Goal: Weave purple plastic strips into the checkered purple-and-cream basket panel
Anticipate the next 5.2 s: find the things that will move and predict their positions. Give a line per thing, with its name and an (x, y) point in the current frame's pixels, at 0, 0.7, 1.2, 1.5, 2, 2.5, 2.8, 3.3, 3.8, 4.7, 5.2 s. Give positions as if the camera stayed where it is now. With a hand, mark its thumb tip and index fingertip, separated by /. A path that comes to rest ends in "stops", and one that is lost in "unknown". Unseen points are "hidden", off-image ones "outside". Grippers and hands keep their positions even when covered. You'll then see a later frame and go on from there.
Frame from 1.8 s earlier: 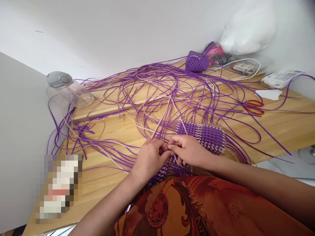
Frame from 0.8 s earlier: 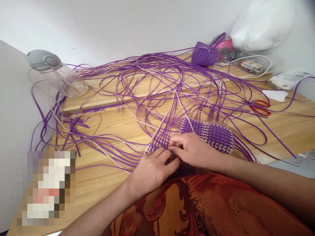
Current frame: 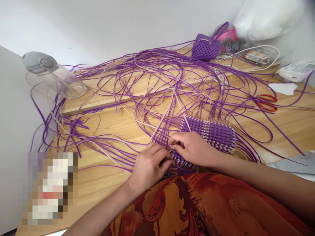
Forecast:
checkered purple-and-cream woven panel: (188, 144) (189, 144) (188, 148) (187, 149) (187, 147) (185, 153) (186, 153) (182, 150) (179, 156) (180, 157) (177, 154)
long cream plastic strip: (184, 115) (184, 116) (184, 115) (181, 113) (181, 114) (182, 118) (184, 120) (194, 116) (186, 118) (190, 132) (189, 106)
left hand: (171, 159)/(169, 160) (174, 160)/(171, 160) (173, 168)/(173, 159) (173, 168)/(173, 160) (170, 160)/(162, 142) (161, 152)/(150, 144) (169, 161)/(171, 157) (170, 161)/(169, 157) (172, 162)/(173, 156) (171, 164)/(169, 163) (173, 159)/(169, 157)
right hand: (174, 146)/(171, 148) (175, 146)/(170, 148) (177, 142)/(171, 147) (174, 145)/(172, 148) (173, 144)/(174, 149) (175, 147)/(169, 150) (176, 149)/(171, 150) (176, 150)/(174, 154) (170, 153)/(167, 154) (198, 164)/(199, 167) (196, 166)/(206, 138)

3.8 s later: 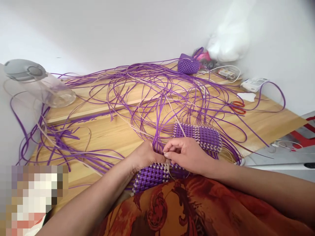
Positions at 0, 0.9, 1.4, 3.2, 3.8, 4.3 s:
checkered purple-and-cream woven panel: (176, 156) (177, 157) (174, 156) (167, 125) stops
bundle of long purple and cream strips: (232, 153) (232, 153) (232, 153) (292, 161) (234, 115) (264, 137)
long cream plastic strip: (178, 122) (183, 134) (183, 114) stops
left hand: (171, 163)/(170, 157) (170, 165)/(167, 164) (171, 161)/(167, 160) (163, 126)/(160, 126) (164, 130)/(161, 129) (164, 130)/(160, 130)
right hand: (168, 154)/(165, 156) (194, 162)/(194, 164) (191, 165)/(197, 139) (263, 150)/(260, 165) (212, 110)/(215, 108) (241, 135)/(236, 137)

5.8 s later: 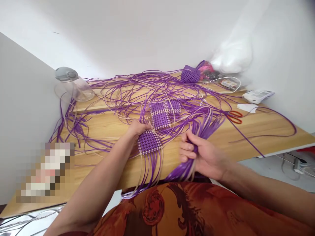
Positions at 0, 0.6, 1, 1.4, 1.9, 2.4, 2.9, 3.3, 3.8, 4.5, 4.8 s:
bundle of long purple and cream strips: (196, 141) (206, 119) (201, 129) stops
long purple plastic strip: hidden hidden hidden hidden (151, 111) (150, 109) (149, 110) (148, 115) (154, 111) (160, 116) (157, 109)
right hand: (188, 131)/(187, 139) (209, 123)/(207, 125) unknown

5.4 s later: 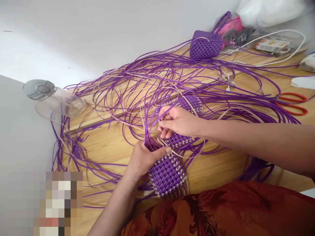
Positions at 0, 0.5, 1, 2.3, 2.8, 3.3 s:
long purple plastic strip: (162, 117) (155, 129) (158, 122) (193, 109) hidden hidden
left hand: (170, 151)/(168, 147) (168, 146)/(166, 142) (168, 147)/(165, 148) (166, 143)/(164, 145) stops
right hand: (159, 124)/(160, 123) (159, 134)/(159, 135) (156, 131)/(156, 132) (198, 109)/(203, 112) unknown

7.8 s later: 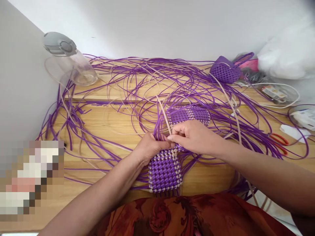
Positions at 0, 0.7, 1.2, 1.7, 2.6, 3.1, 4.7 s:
long purple plastic strip: hidden hidden hidden (175, 148) (170, 140) (168, 140) (145, 143)
right hand: (170, 138)/(179, 143) (175, 138)/(178, 143) (180, 141)/(183, 145) (179, 152)/(176, 156) (177, 140)/(177, 143) (173, 140)/(170, 142) (166, 145)/(164, 148)

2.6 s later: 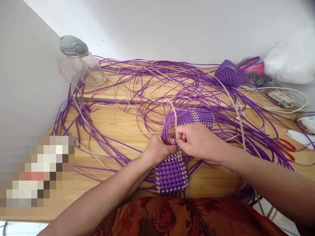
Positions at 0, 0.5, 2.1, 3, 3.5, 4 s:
long purple plastic strip: (175, 140) (173, 140) (151, 142) (129, 124) (119, 118) hidden
left hand: (181, 148)/(176, 148) (180, 148)/(178, 144) (177, 144)/(175, 140) stops
right hand: (182, 140)/(182, 144) (178, 140)/(175, 141) (172, 144)/(170, 147) (154, 119)/(151, 130) (146, 93)/(147, 108) unknown

